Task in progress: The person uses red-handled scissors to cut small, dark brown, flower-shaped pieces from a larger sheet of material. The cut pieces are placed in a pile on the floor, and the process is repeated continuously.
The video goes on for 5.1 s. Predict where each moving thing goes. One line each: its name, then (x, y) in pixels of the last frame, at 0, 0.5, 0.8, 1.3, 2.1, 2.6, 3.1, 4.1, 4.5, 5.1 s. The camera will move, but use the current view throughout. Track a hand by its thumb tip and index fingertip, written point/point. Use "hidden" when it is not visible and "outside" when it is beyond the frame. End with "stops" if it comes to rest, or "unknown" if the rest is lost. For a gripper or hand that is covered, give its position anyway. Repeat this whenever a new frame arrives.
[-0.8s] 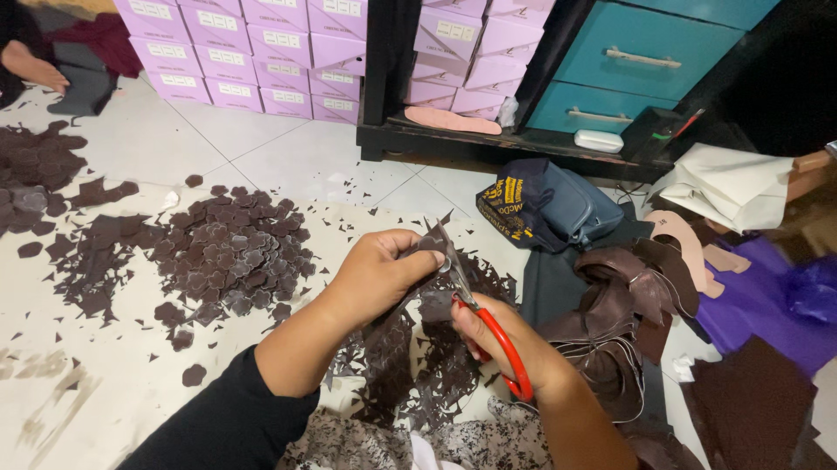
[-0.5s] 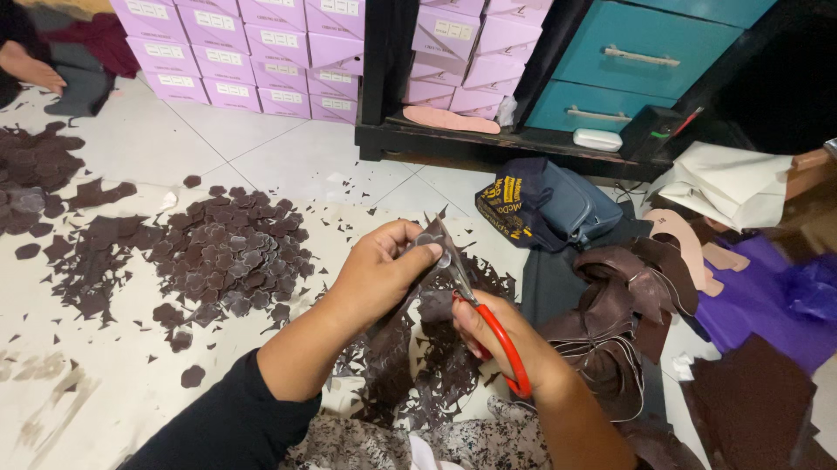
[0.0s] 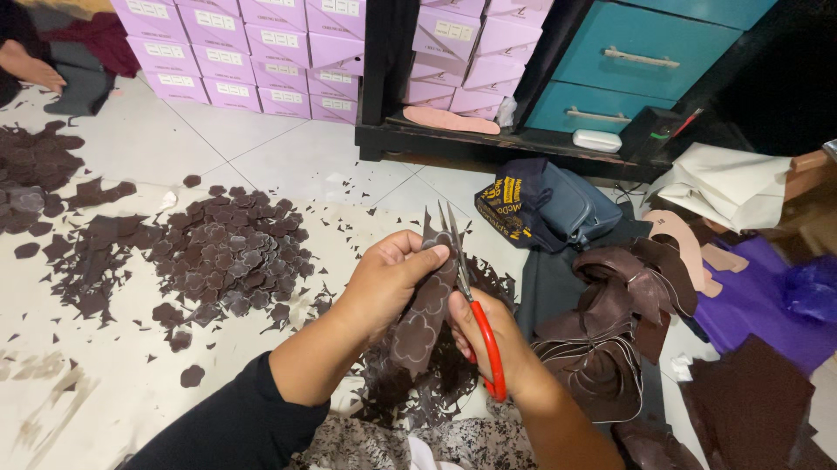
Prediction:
red-handled scissors: (473, 303) (478, 300) (485, 295) (486, 290) (459, 303) (460, 303) (445, 312) (461, 303) stops
dark brown strip with flower outlines: (426, 303) (417, 298) (425, 283) (417, 251) (383, 253) (380, 252) (358, 243) (383, 245) (379, 236) (374, 214)
left hand: (441, 250)/(436, 258) (437, 249)/(432, 253) (423, 239)/(441, 248) (435, 240)/(466, 271) (430, 240)/(435, 266) (428, 241)/(440, 256) (407, 227)/(410, 215) (428, 242)/(432, 250) (424, 238)/(429, 245) (424, 227)/(427, 230)
right hand: (457, 297)/(454, 325) (463, 296)/(464, 327) (469, 288)/(472, 319) (472, 282)/(452, 300) (445, 297)/(433, 316) (447, 295)/(435, 317) (428, 311)/(423, 329) (450, 294)/(440, 322) (455, 295)/(449, 327) (449, 295)/(451, 328)

